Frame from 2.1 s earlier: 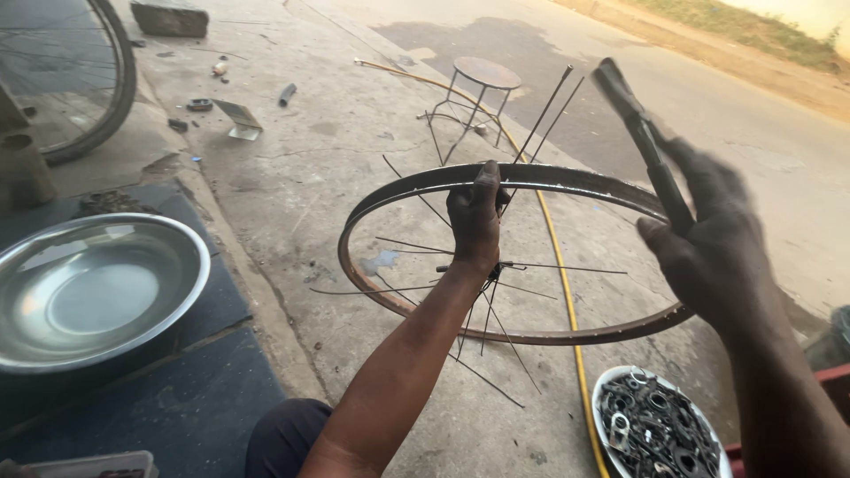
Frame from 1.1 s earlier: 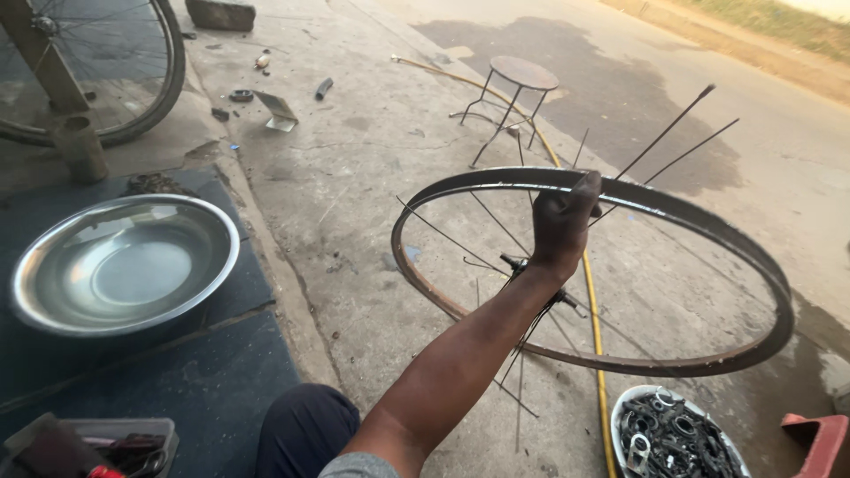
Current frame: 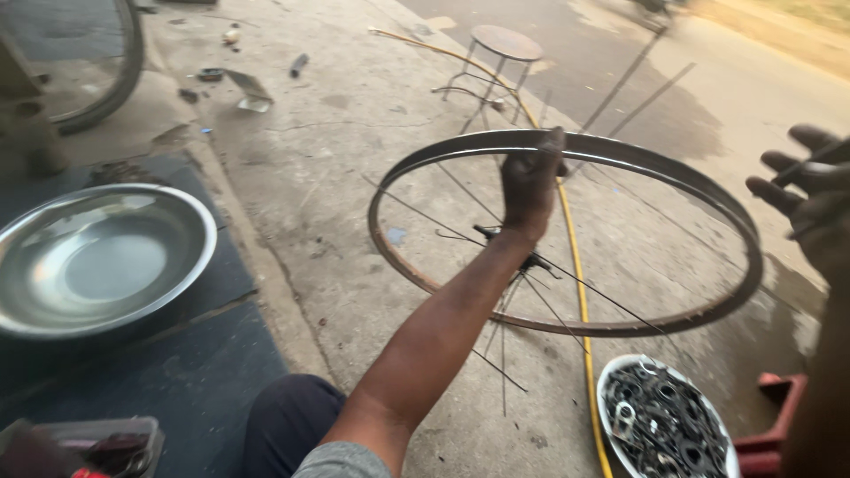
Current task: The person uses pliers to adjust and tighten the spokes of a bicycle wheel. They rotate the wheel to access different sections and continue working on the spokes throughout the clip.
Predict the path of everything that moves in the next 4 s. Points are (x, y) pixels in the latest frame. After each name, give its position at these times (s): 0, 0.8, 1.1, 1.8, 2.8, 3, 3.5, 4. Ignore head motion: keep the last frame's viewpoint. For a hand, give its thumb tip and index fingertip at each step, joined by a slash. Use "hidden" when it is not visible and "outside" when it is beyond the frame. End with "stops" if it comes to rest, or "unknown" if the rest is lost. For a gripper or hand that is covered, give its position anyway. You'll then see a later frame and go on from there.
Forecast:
metal bicycle wheel rim: (564, 232) (579, 239) (579, 237) (575, 238) (569, 249) (560, 244) (565, 242) (553, 236)
wheel hub with spokes: (515, 250) (537, 260) (541, 260) (535, 251) (522, 241) (513, 256) (528, 284) (474, 263)
steel pliers with dark handles: (821, 186) (750, 90) (748, 93) (751, 109) (741, 155) (751, 145) (759, 118) outside
left hand: (559, 137)/(564, 149) (601, 156)/(606, 167) (602, 156)/(609, 168) (600, 157)/(603, 168) (607, 153)/(608, 154) (622, 158)/(623, 160) (642, 153)/(641, 166) (555, 131)/(558, 154)
right hand: (795, 166)/(803, 130) (745, 168)/(824, 76) (745, 160)/(797, 89) (716, 198)/(735, 180) (706, 208)/(715, 214) (713, 187)/(726, 199) (755, 167)/(802, 145) outside

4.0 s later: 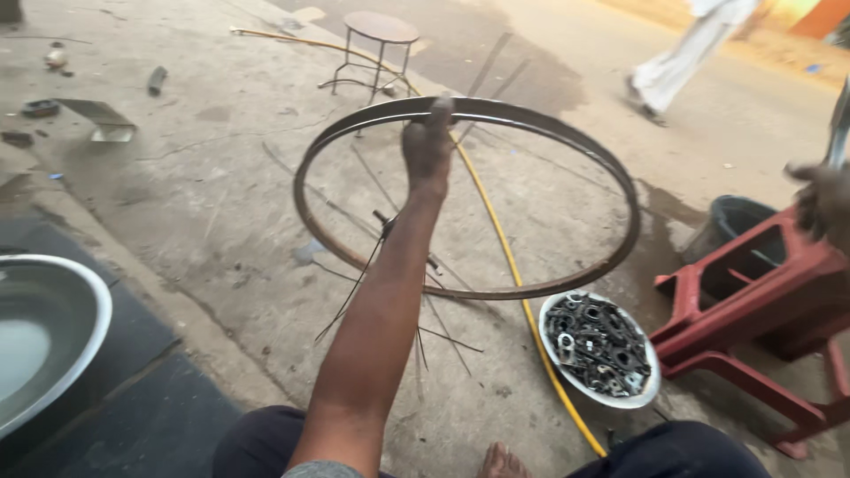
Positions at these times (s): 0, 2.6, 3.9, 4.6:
metal bicycle wheel rim: (466, 198) hidden (376, 205) (376, 205)
wheel hub with spokes: (402, 242) hidden (448, 241) (418, 219)
steel pliers with dark handles: (839, 133) (519, 391) stops
right hand: (781, 164)/(786, 169) (574, 373)/(565, 357) (561, 360)/(554, 340) (573, 351)/(565, 333)

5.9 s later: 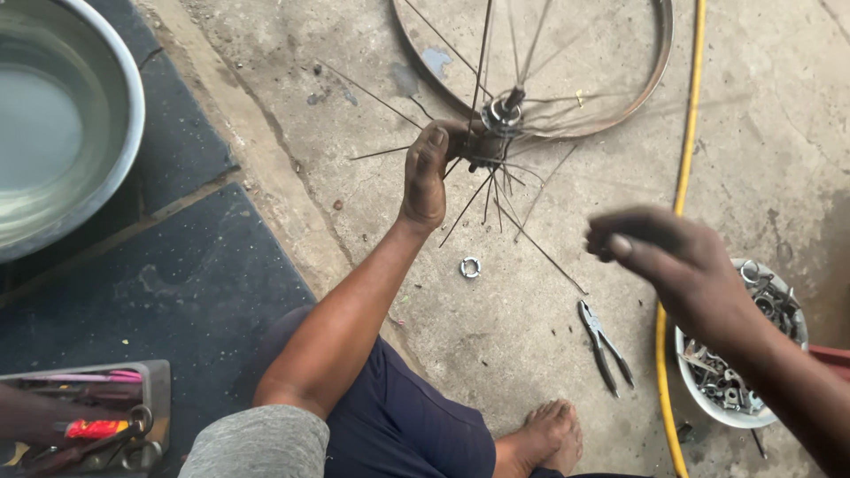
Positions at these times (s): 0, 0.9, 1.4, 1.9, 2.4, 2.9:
wheel hub with spokes: (494, 130) (449, 129) (447, 120) (462, 135) (466, 129) (464, 126)
left hand: (440, 133)/(466, 132) (418, 120)/(425, 132) (427, 119)/(435, 125) (439, 132)/(445, 126) stops
right hand: (611, 247)/(594, 227) (511, 106)/(515, 91) (492, 147)/(488, 132) (491, 116)/(490, 83) (501, 126)/(525, 76) (458, 208)/(463, 193)

